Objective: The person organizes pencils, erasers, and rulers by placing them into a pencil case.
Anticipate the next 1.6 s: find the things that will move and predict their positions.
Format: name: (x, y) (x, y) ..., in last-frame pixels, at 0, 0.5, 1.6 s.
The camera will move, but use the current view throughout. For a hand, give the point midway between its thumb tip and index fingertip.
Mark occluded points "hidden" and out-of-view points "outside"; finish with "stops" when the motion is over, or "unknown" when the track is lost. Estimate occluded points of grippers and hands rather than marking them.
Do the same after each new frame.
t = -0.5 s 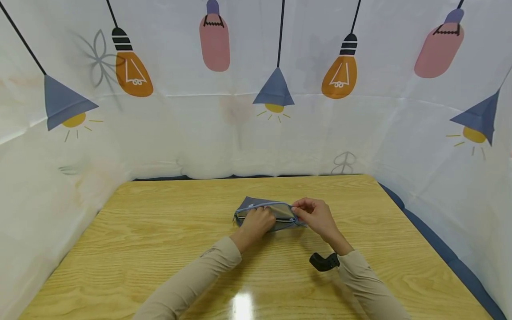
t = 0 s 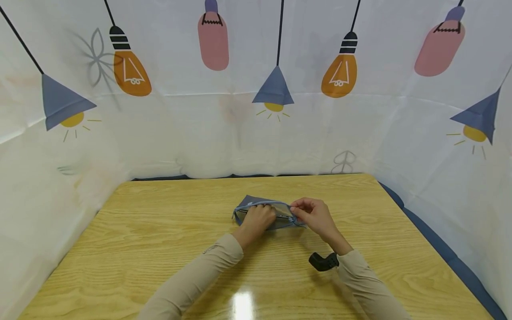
left hand: (269, 215) (268, 218) (246, 229)

